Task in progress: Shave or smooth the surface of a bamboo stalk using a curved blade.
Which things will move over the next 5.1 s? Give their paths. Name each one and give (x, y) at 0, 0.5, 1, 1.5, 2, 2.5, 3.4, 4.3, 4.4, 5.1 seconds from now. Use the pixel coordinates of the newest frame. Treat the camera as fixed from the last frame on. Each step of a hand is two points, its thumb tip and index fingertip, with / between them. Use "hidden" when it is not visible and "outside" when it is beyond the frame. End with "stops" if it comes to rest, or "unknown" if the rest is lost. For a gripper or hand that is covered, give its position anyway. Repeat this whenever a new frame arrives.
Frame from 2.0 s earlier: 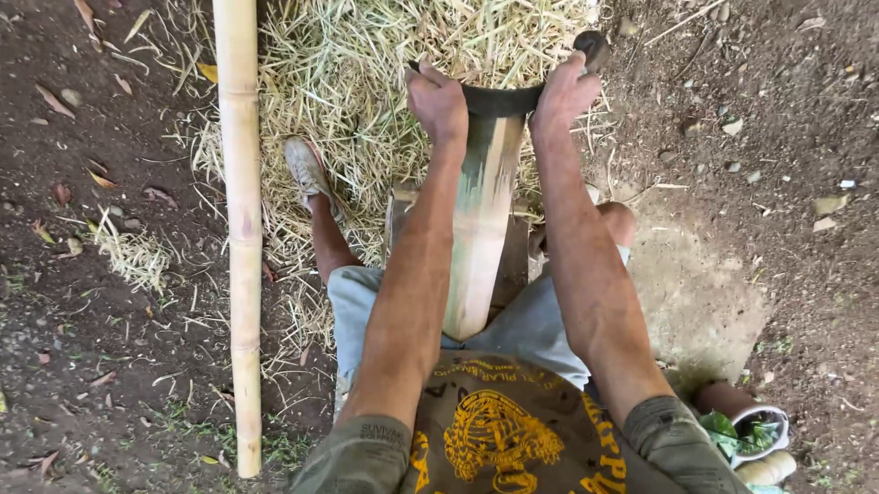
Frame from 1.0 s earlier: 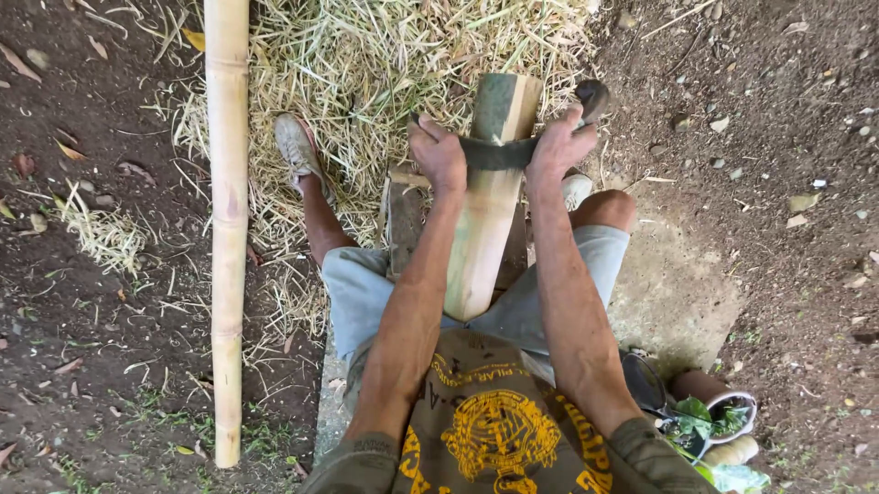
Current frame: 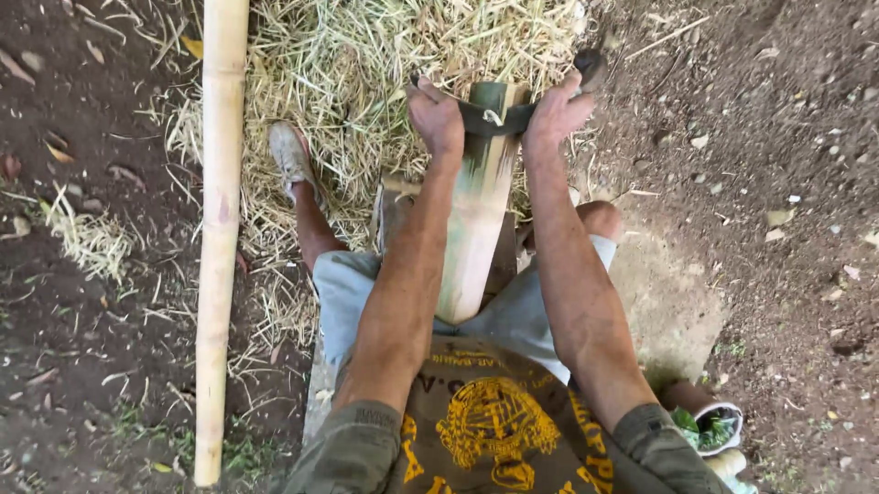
curved dark blade: (497, 121) (489, 155) (485, 218) (500, 119) (494, 157) (486, 222) (501, 116) (479, 235) (479, 235) (497, 140)
left hand: (422, 81)/(428, 91) (417, 117)/(422, 125) (415, 182)/(426, 192) (425, 82)/(439, 98) (419, 115)/(434, 129) (413, 186)/(422, 196) (426, 77)/(438, 89) (414, 198)/(418, 204) (412, 191)/(419, 201) (446, 88)/(446, 100)
right hand: (577, 78)/(565, 89) (567, 108)/(558, 121) (556, 177)/(553, 184) (575, 73)/(563, 83) (567, 111)/(561, 118) (566, 172)/(562, 171) (588, 64)/(578, 75) (550, 194)/(537, 201) (551, 186)/(538, 193) (567, 102)/(555, 112)

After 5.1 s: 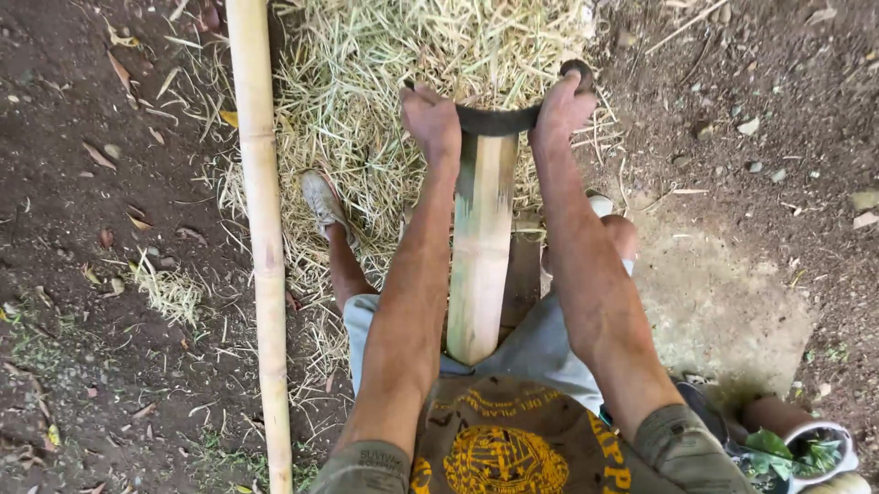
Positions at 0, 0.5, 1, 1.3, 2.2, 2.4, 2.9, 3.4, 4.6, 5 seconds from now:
curved dark blade: (500, 122) (498, 190) (494, 225) (500, 172) (493, 245) (491, 238) (500, 133) (498, 198) (511, 114) (504, 218)
left hand: (432, 80)/(435, 92) (425, 148)/(430, 157) (423, 193)/(433, 202) (426, 129)/(439, 135) (418, 214)/(425, 223) (415, 203)/(423, 215) (424, 94)/(437, 102) (423, 158)/(435, 168) (433, 62)/(433, 67) (424, 191)/(437, 198)
right hand: (575, 66)/(565, 79) (568, 143)/(552, 152) (559, 174)/(549, 175) (569, 122)/(556, 129) (563, 188)/(549, 196) (563, 177)/(550, 186) (578, 83)/(560, 91) (572, 147)/(560, 160) (586, 72)/(576, 73) (581, 155)/(570, 155)

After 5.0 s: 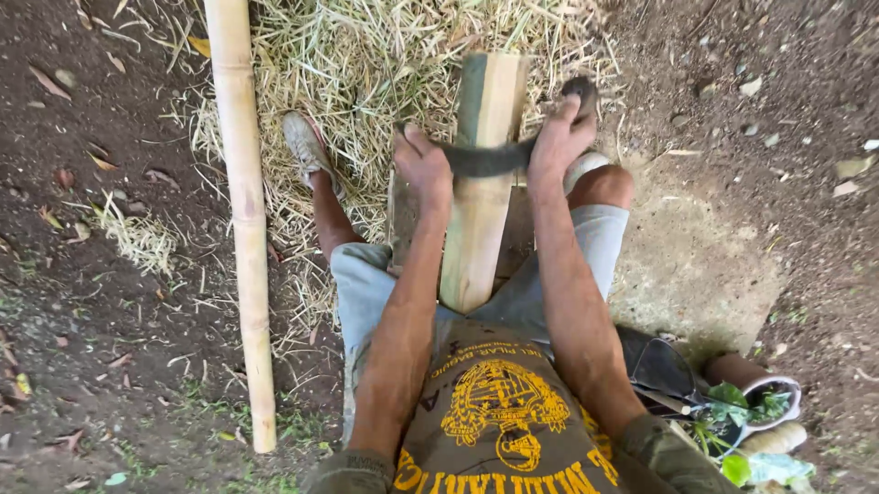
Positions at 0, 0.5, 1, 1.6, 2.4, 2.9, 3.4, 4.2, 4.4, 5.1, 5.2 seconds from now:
curved dark blade: (492, 162) (496, 166) (498, 74) (521, 23) (496, 113) (496, 149) (505, 81) (504, 68) (498, 138) (512, 68) (518, 26)
short thick bamboo section: (481, 188) (481, 188) (481, 188) (470, 142) (470, 146) (480, 141) stops
left hand: (410, 128)/(424, 138) (418, 137)/(432, 146) (414, 54)/(433, 62) (471, 106)/(472, 86) (438, 118)/(407, 86) (419, 103)/(423, 115) (424, 34)/(432, 47) (422, 24)/(431, 32) (420, 100)/(427, 109) (426, 21)/(438, 30) outside
right hand: (575, 96)/(564, 97) (577, 97)/(580, 100) outside outside (581, 59)/(568, 62) (576, 102)/(564, 107) (589, 26)/(572, 42) (588, 9)/(577, 12) (575, 83)/(568, 92) outside/(592, 6) outside

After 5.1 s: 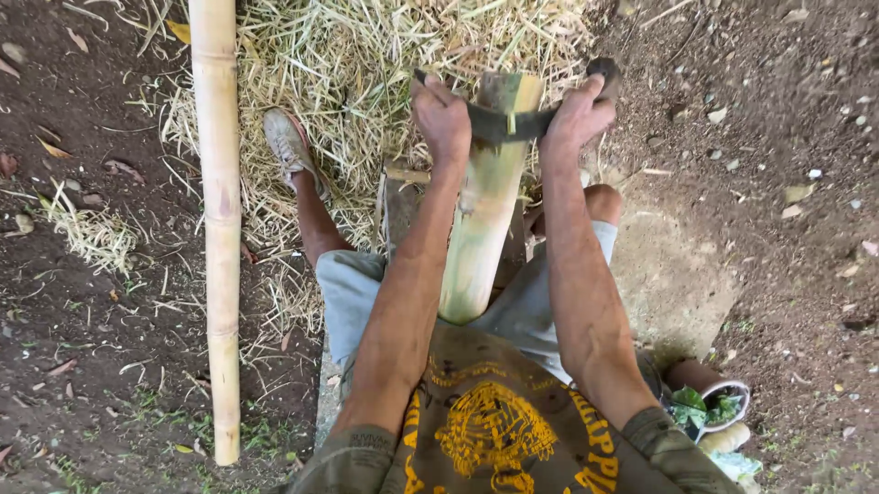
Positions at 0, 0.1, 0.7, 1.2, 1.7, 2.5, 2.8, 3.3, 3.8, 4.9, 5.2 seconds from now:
curved dark blade: (508, 126) (515, 89) (491, 176) (493, 196) (514, 90) (490, 173) (493, 188) (514, 92) (510, 92) (516, 84) (517, 60)
left hand: (431, 74)/(441, 84) (440, 38)/(451, 49) (419, 136)/(432, 141) (420, 159)/(430, 165) (437, 55)/(447, 64) (418, 142)/(430, 146) (420, 154)/(430, 161) (433, 52)/(448, 59) (432, 59)/(446, 68) (438, 50)/(452, 60) (436, 26)/(448, 41)
right hand: (600, 73)/(583, 79) (604, 44)/(591, 43) (573, 133)/(564, 138) (574, 152)/(567, 155) (604, 42)/(592, 44) (569, 125)/(569, 127) (570, 139)/(572, 142) (605, 28)/(596, 29) (599, 19)/(599, 22) (605, 23)/(607, 23) (609, 9)/(600, 13)

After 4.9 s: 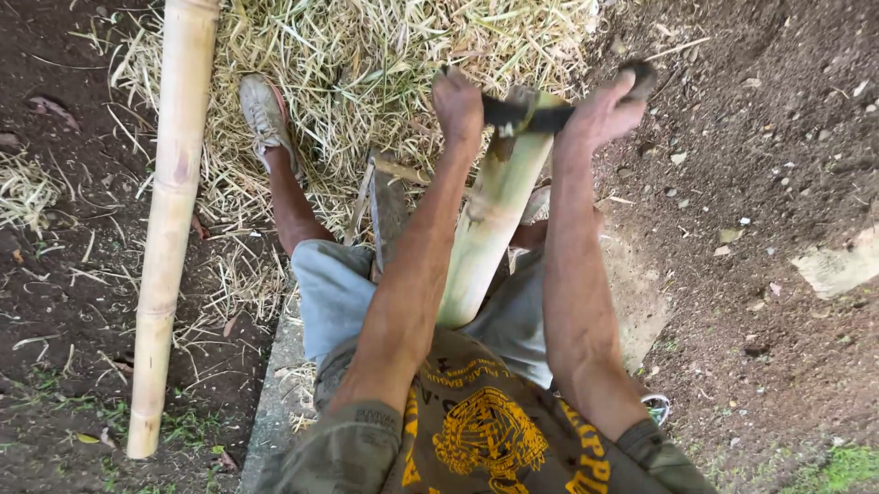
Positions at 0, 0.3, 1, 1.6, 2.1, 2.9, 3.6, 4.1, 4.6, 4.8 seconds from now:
curved dark blade: (530, 118) (535, 94) (535, 171) (501, 224) (520, 155) (502, 246) (549, 128) (503, 236) (520, 206) (539, 161)
short thick bamboo section: (493, 211) (493, 211) (479, 253) (506, 258) stops
left hand: (455, 68)/(468, 80) (461, 45)/(469, 62) (528, 225)/(485, 201) (471, 166)/(461, 168) (494, 92)/(490, 99) (465, 196)/(460, 198) (514, 54)/(511, 74) (451, 184)/(456, 188) (475, 144)/(482, 154) (496, 103)/(504, 117)
right hand: (631, 77)/(629, 76) (633, 62)/(622, 62) (619, 147)/(605, 146) (565, 197)/(549, 194) (584, 136)/(564, 139) (571, 212)/(556, 212) (623, 106)/(606, 105) (580, 206)/(566, 206) (598, 178)/(579, 181) (619, 136)/(600, 135)

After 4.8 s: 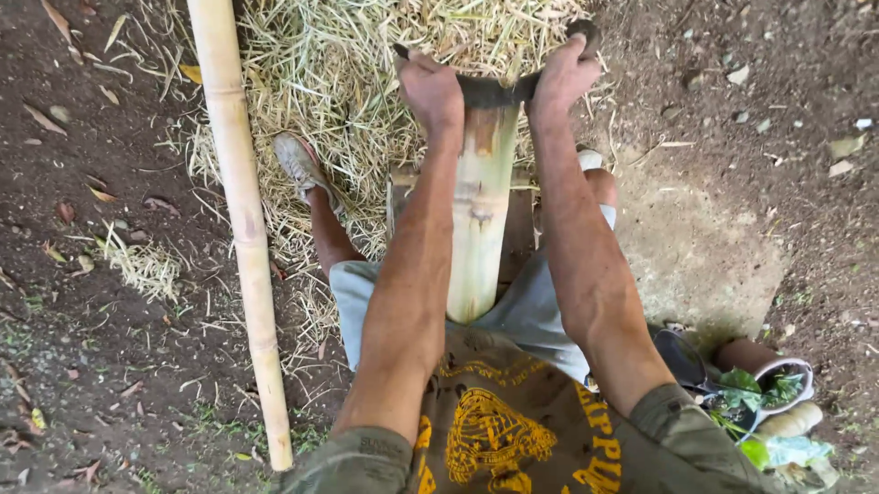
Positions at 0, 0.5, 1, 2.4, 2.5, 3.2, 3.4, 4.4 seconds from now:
curved dark blade: (496, 93) (486, 178) (490, 170) (488, 165) (490, 140) (487, 134) (489, 170) (486, 203)
left hand: (417, 52)/(433, 63) (414, 145)/(424, 152) (417, 128)/(433, 138) (410, 131)/(425, 142) (410, 103)/(424, 111) (411, 90)/(425, 99) (416, 130)/(426, 129) (413, 176)/(425, 181)
right hand: (580, 37)/(564, 45) (563, 128)/(559, 131) (573, 120)/(563, 128) (568, 108)/(559, 113) (573, 81)/(563, 86) (564, 86)/(549, 95) (564, 120)/(548, 125) (563, 140)/(573, 137)

